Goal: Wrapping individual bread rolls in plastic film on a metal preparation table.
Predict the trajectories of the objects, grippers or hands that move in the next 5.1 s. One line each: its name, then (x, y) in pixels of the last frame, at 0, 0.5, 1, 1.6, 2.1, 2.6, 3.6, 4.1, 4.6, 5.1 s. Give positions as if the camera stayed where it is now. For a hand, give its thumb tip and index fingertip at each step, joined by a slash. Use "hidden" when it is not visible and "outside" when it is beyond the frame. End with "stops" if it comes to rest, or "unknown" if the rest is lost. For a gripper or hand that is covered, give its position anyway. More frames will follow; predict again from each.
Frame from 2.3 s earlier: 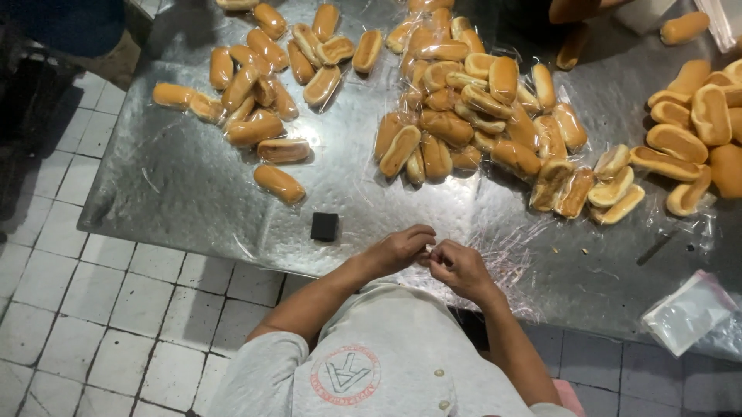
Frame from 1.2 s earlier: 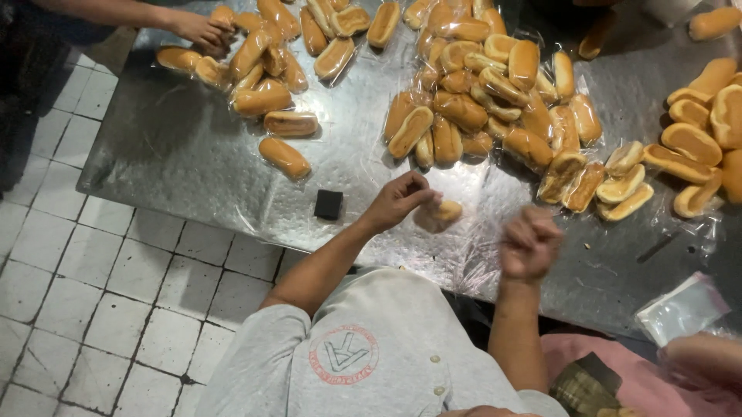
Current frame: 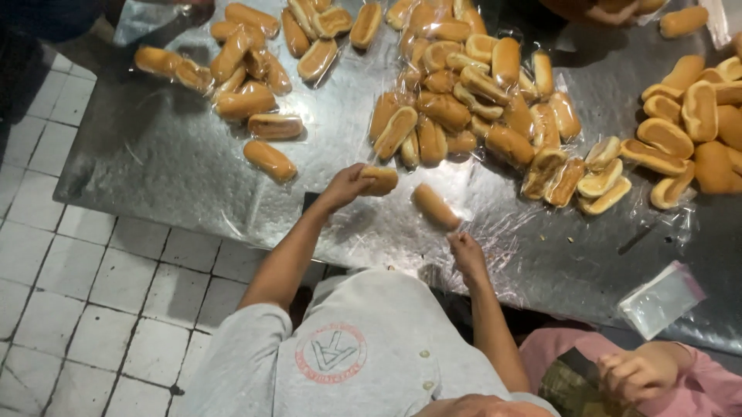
bread roll in clear wrapper: (378, 180) (387, 200) (319, 91) (280, 73) stops
bread roll in clear wrapper: (436, 207) (416, 233) (416, 233) (408, 216) (410, 238) (427, 231) (434, 239) (402, 227) (451, 226) (458, 226)
left hand: (382, 183)/(381, 173) (381, 203)/(393, 194) (317, 134)/(306, 128) (416, 212)/(411, 213) (416, 247)/(426, 228) (421, 223)/(421, 218) (431, 238)/(425, 235) (436, 245)/(437, 239) (441, 223)/(435, 222) (439, 201)/(434, 199)
right hand: (448, 234)/(450, 235) (439, 195)/(449, 189) (483, 240)/(489, 231) (399, 238)/(417, 232) (425, 231)/(427, 228) (443, 239)/(442, 237) (435, 246)/(436, 240) (431, 256)/(439, 255) (442, 232)/(447, 230) (529, 227)/(534, 234)

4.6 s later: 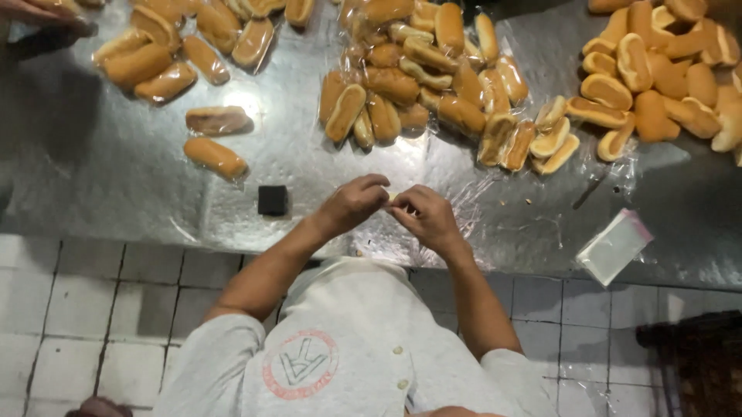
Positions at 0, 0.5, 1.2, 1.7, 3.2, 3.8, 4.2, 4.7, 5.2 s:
bread roll in clear wrapper: (392, 199) (397, 200) (379, 208) (323, 118) (302, 51) stops
bread roll in clear wrapper: hidden hidden (489, 141) (480, 162) (384, 223) (378, 199) (377, 195) (373, 193) (372, 204)
left hand: (389, 199)/(383, 198) (382, 175)/(377, 174) (369, 218)/(367, 202) (299, 151)/(284, 143) (379, 211)/(384, 203) (382, 205)/(377, 205) (381, 202)/(381, 197) (379, 192)/(380, 186) (381, 159)/(376, 160)
right hand: (390, 208)/(395, 204) (473, 191)/(479, 197) (387, 221)/(391, 220) (474, 178)/(496, 180) (398, 209)/(400, 204) (382, 209)/(385, 206) (389, 214)/(396, 215) (373, 203)/(384, 199) (400, 198)/(402, 177)

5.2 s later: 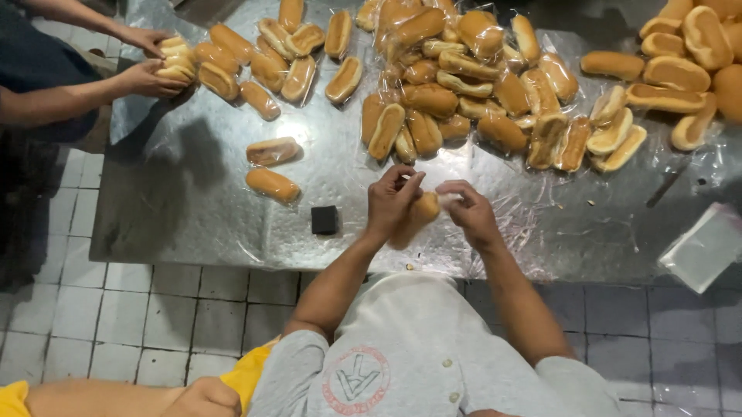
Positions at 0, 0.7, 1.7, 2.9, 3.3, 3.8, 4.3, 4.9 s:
bread roll in clear wrapper: (415, 218) (415, 223) (282, 72) stops
bread roll in clear wrapper: (545, 141) (545, 141) (444, 192) (427, 219) (422, 200) (407, 231) (420, 210) (435, 197)
left hand: (421, 173)/(416, 174) (412, 231)/(408, 219) (438, 213)/(446, 171) (425, 225)/(427, 216) (422, 205)/(418, 203) (420, 209)/(416, 206) (421, 211)/(420, 208) (429, 190)/(428, 188)
right hand: (443, 210)/(444, 189) (432, 216)/(433, 218) (468, 174)/(457, 197) (421, 237)/(430, 228) (429, 208)/(430, 198) (421, 221)/(425, 214) (422, 217)/(426, 212) (537, 177)/(529, 183)

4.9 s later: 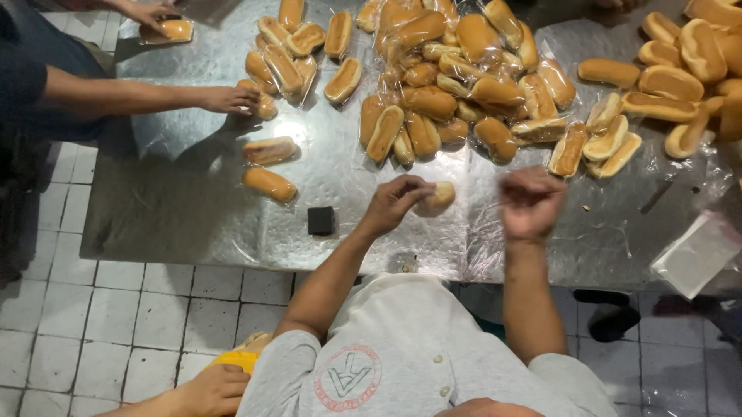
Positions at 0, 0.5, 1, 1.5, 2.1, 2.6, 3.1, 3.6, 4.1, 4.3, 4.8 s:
bread roll in clear wrapper: (435, 198) (416, 193) (412, 221) (286, 58) (318, 60) stops
bread roll in clear wrapper: (403, 146) (403, 146) (403, 146) (403, 146) (393, 191) (419, 214) (435, 203) (431, 205) (415, 206) (408, 191) (412, 212)
left hand: (428, 191)/(428, 189) (408, 160)/(409, 164) (407, 226)/(402, 210) (356, 205)/(357, 203) (396, 185)/(398, 181) (424, 216)/(427, 185) (431, 191)/(430, 186) (430, 205)/(432, 198) (421, 166)/(417, 169) (410, 165)/(405, 168) (404, 215)/(406, 203)
right hand: (536, 180)/(528, 186) (440, 175)/(441, 174) (427, 210)/(427, 211) (396, 177)/(401, 168) (424, 219)/(416, 222) (433, 195)/(433, 191) (453, 200)/(452, 202) (429, 212)/(437, 211) (445, 196)/(449, 176) (440, 178)/(438, 177) (437, 211)/(434, 212)

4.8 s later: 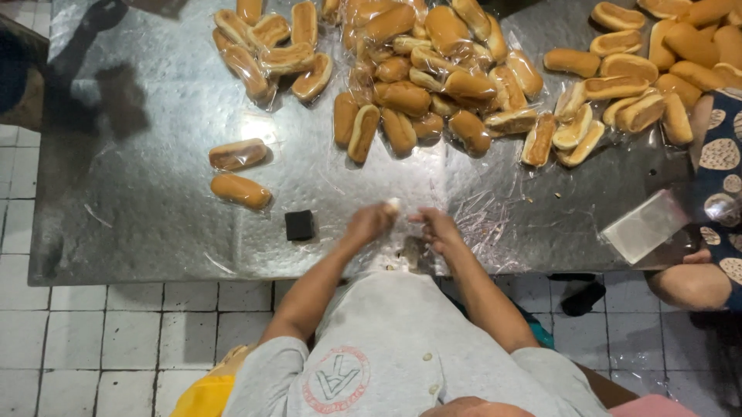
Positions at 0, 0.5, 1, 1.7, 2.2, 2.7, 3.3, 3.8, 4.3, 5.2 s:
bread roll in clear wrapper: (393, 213) (265, 33) hidden hidden hidden hidden hidden hidden hidden hidden
bread roll in clear wrapper: (363, 132) (363, 132) (367, 140) (416, 197) (424, 234) (431, 213) (428, 238) (413, 218) (407, 225) (269, 95)
left hand: (385, 217)/(386, 205) (367, 147)/(342, 145) (369, 177)/(376, 158) (415, 184)/(416, 180) (414, 215)/(419, 193) (423, 203)/(421, 203) (421, 213)/(417, 210) (406, 174)/(407, 171) (407, 247)/(410, 219) (327, 213)/(326, 213)
right hand: (418, 211)/(416, 213) (468, 238)/(465, 239) (439, 222)/(438, 226) (411, 221)/(423, 206) (423, 208)/(422, 201) (442, 205)/(440, 206) (434, 216)/(437, 218) (430, 184)/(430, 184) (413, 222)/(411, 227) (454, 165)/(477, 158)

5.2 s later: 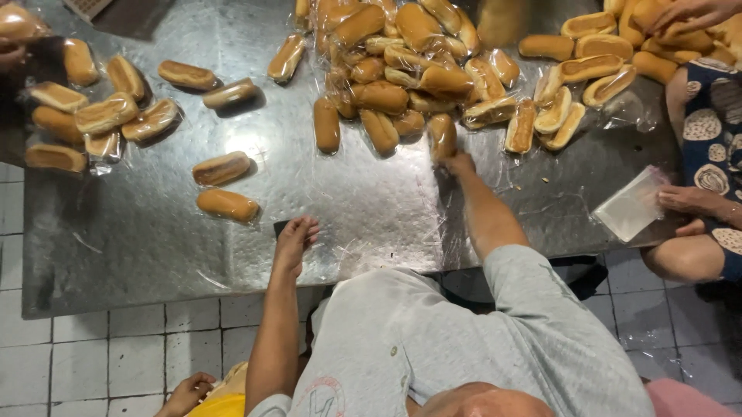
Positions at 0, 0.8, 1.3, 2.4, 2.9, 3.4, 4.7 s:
bread roll in clear wrapper: (442, 137) (398, 220) (408, 206) (385, 213) (420, 227) (405, 202) (242, 103)
bread roll in clear wrapper: (379, 131) (379, 131) (379, 131) (379, 131) (379, 131) (379, 131) (354, 150)
left hand: (310, 218)/(310, 218) (403, 223)/(406, 199) (395, 199)/(395, 194) (389, 167)/(388, 168) (403, 230)/(397, 198) (390, 191)/(390, 187) (372, 153)/(349, 157)
right hand: (436, 159)/(459, 151) (417, 201)/(417, 179) (425, 208)/(426, 202) (421, 181)/(422, 179) (421, 210)/(420, 205) (421, 196)/(420, 192) (446, 229)/(444, 231)

